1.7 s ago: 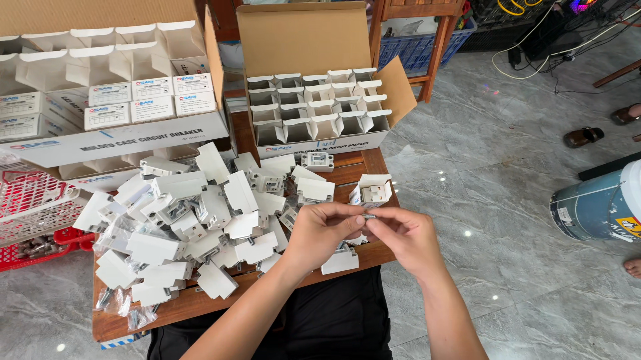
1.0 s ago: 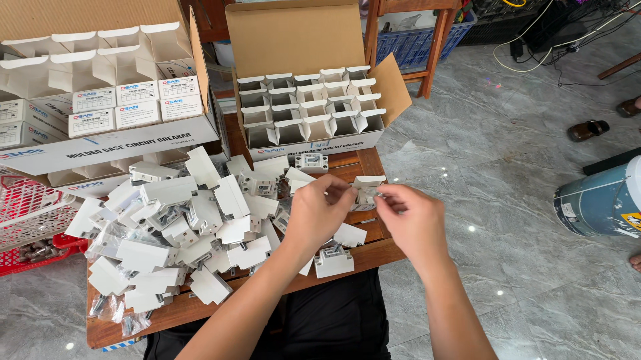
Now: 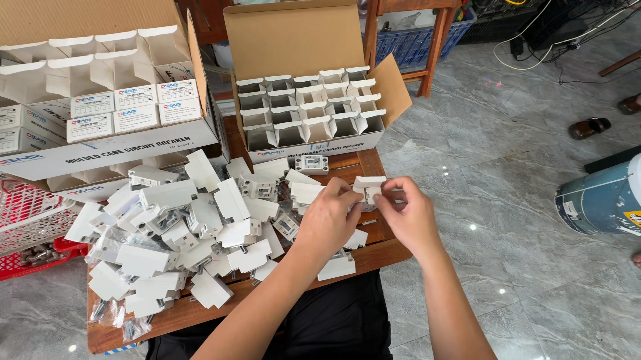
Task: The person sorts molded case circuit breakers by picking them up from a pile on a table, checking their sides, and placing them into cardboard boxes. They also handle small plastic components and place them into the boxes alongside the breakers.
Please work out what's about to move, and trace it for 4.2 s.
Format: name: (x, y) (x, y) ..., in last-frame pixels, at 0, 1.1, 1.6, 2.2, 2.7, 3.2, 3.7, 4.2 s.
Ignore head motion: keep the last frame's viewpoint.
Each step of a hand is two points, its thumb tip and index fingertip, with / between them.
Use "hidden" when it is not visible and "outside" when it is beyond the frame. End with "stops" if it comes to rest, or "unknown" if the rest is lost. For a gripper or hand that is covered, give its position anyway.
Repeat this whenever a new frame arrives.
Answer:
small white product box: (369, 192) (366, 196) (366, 196) (363, 190) (68, 99) (20, 91) (46, 112) (48, 112)
left hand: (354, 207)/(358, 201) (354, 204)/(357, 201) (351, 207)/(356, 204) (351, 204)/(349, 190) (31, 142)/(9, 119) (13, 138)/outside (24, 142)/outside (37, 149)/(29, 135)
right hand: (377, 199)/(384, 189) (375, 198)/(368, 194) (373, 201)/(368, 197) (365, 201)/(362, 176) (69, 125)/(26, 76) (11, 99)/outside (41, 126)/(11, 103) (103, 44)/(102, 34)

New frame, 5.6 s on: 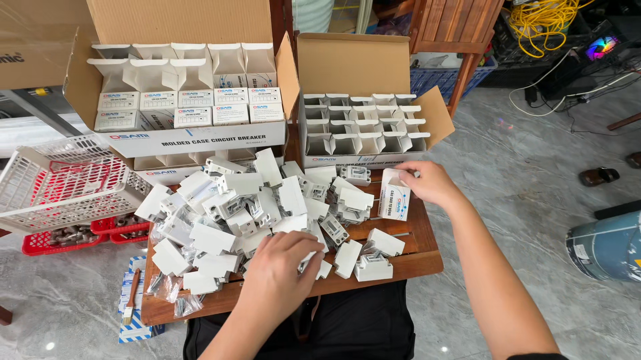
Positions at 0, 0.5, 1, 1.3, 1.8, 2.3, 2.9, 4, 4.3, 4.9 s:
white circuit breaker: (356, 202) (354, 201) (328, 206) (325, 206) (319, 220) (329, 216) (323, 227) (324, 225) (325, 223) (330, 228)
left hand: (318, 255)/(322, 250) (326, 263)/(328, 259) (330, 219)/(322, 202) (320, 221)/(313, 198) (323, 239)/(306, 198) (321, 234)/(313, 202) (327, 258)/(314, 207) (324, 254)/(313, 200) (329, 258)/(317, 196) (317, 244)/(320, 213)
right hand: (404, 173)/(394, 170) (364, 214)/(359, 189) (332, 229)/(326, 210) (326, 226)/(321, 204) (337, 231)/(322, 203) (316, 249)/(326, 199) (351, 234)/(329, 203) (322, 255)/(322, 203) (334, 236)/(326, 205) (349, 229)/(321, 208)

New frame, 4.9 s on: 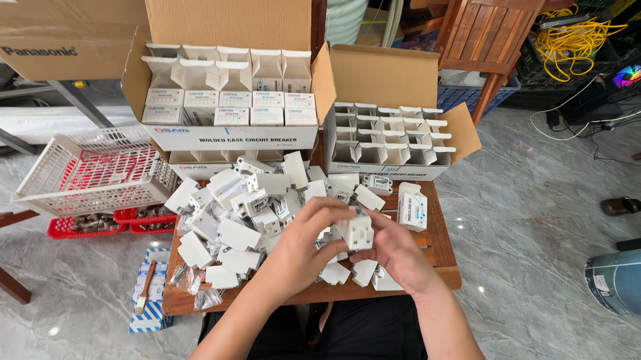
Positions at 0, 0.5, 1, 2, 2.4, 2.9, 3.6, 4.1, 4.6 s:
white circuit breaker: (358, 232) (351, 225) (351, 234) (352, 227) (351, 226) (338, 227) (341, 229) (347, 240) (358, 254)
left hand: (349, 245)/(354, 215) (356, 239)/(342, 208) (349, 254)/(343, 216) (346, 251)/(342, 200) (340, 232)/(342, 208) (327, 222)/(333, 209) (323, 210)/(355, 225) (327, 218)/(360, 232) (343, 230)/(371, 247)
right hand: (380, 233)/(349, 212) (349, 260)/(359, 196) (358, 257)/(361, 218) (353, 250)/(360, 215) (348, 251)/(359, 213) (345, 258)/(352, 209) (334, 249)/(340, 217) (338, 255)/(345, 236) (367, 229)/(365, 222)

